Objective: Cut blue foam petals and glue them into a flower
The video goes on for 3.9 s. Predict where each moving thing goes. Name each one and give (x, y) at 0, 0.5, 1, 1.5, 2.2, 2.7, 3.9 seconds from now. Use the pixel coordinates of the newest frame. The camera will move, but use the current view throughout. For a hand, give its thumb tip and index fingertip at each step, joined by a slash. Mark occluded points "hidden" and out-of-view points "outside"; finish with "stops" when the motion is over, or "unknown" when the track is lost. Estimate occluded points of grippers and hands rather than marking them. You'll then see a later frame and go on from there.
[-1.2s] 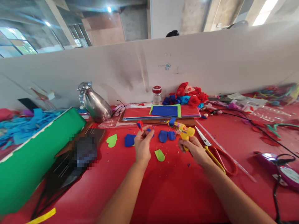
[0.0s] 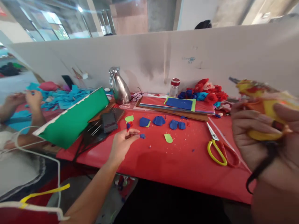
yellow hot glue gun: (266, 103) (234, 127) (207, 126) (243, 108) (192, 119) (188, 120) (187, 121)
red and blue flower bud on a wire stem: (128, 126) (101, 191) (149, 131) (171, 111) (166, 110) (172, 110) (172, 111)
left hand: (140, 136)/(139, 133) (84, 210)/(95, 201) (155, 147)/(154, 140) (174, 117)/(174, 120) (167, 116)/(165, 117) (170, 116)/(169, 117) (168, 116)/(169, 117)
right hand: (259, 103)/(268, 101) (215, 133)/(217, 131) (196, 131)/(196, 129) (221, 110)/(224, 113) (183, 122)/(183, 125) (181, 124)/(179, 125) (179, 125)/(181, 126)

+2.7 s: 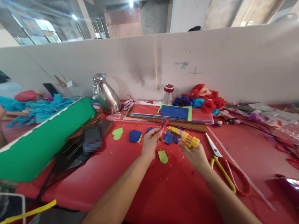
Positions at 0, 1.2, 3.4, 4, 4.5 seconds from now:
yellow hot glue gun: (186, 138) (184, 138) (238, 142) (236, 148) (236, 148)
red and blue flower bud on a wire stem: (166, 123) (166, 125) (162, 121) (155, 119) (163, 125)
left hand: (164, 131)/(163, 131) (162, 131)/(163, 131) (160, 130)/(158, 128) (154, 126)/(153, 127) (163, 131)/(161, 132)
right hand: (177, 141)/(176, 142) (176, 142)/(177, 143) (232, 141)/(242, 142) (181, 145)/(178, 139) (183, 141)/(180, 142)

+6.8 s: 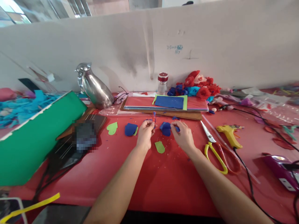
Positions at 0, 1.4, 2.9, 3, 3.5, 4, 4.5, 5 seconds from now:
red and blue flower bud on a wire stem: (154, 115) (167, 117) (171, 121) (171, 121) (171, 123) (175, 122) (176, 121) (172, 122)
blue foam petal: (177, 128) (171, 128) (172, 123) (171, 123) (169, 125) (172, 121) (171, 121) (168, 122)
left hand: (157, 122)/(153, 124) (166, 124)/(166, 127) (168, 129)/(169, 126) (168, 128)/(170, 126) (169, 130)/(172, 129) (170, 128)/(169, 126) (171, 130)/(167, 126) (171, 129)/(168, 129)

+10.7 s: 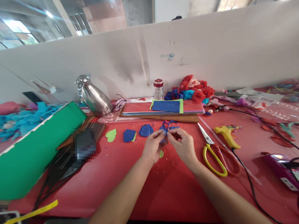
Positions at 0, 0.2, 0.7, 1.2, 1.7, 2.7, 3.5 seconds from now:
left hand: (167, 132)/(166, 132) (167, 132)/(166, 132) (165, 130)/(165, 131) (167, 132)/(164, 132) (165, 133)/(162, 134) (164, 131)/(162, 133) (172, 138)/(169, 135)
right hand: (168, 134)/(167, 136) (168, 133)/(167, 136) (162, 139)/(166, 135) (169, 135)/(168, 136) (168, 137)/(167, 138) (169, 137)/(167, 138) (170, 132)/(169, 131)

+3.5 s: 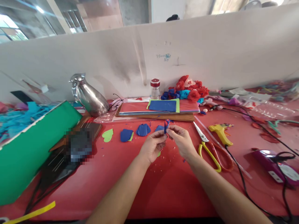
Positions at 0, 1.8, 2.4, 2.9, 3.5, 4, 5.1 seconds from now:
yellow hot glue gun: (220, 131) (221, 119) (183, 140) (182, 139) (181, 138) (185, 139) (186, 141)
red and blue flower bud on a wire stem: (167, 124) (160, 125) (163, 126) stops
blue foam petal: (165, 127) (157, 126) (159, 127) (159, 127) (160, 128) (159, 128) (162, 128)
left hand: (169, 137)/(166, 134) (160, 132)/(158, 133) (163, 133)/(161, 135) (162, 134)/(160, 135) (163, 134)/(161, 136) (162, 134)/(161, 136) (165, 136)/(160, 137)
right hand: (166, 130)/(166, 130) (214, 131)/(211, 126) (180, 146)/(178, 147) (179, 145)/(180, 149) (177, 144)/(184, 151) (179, 144)/(183, 151) unknown

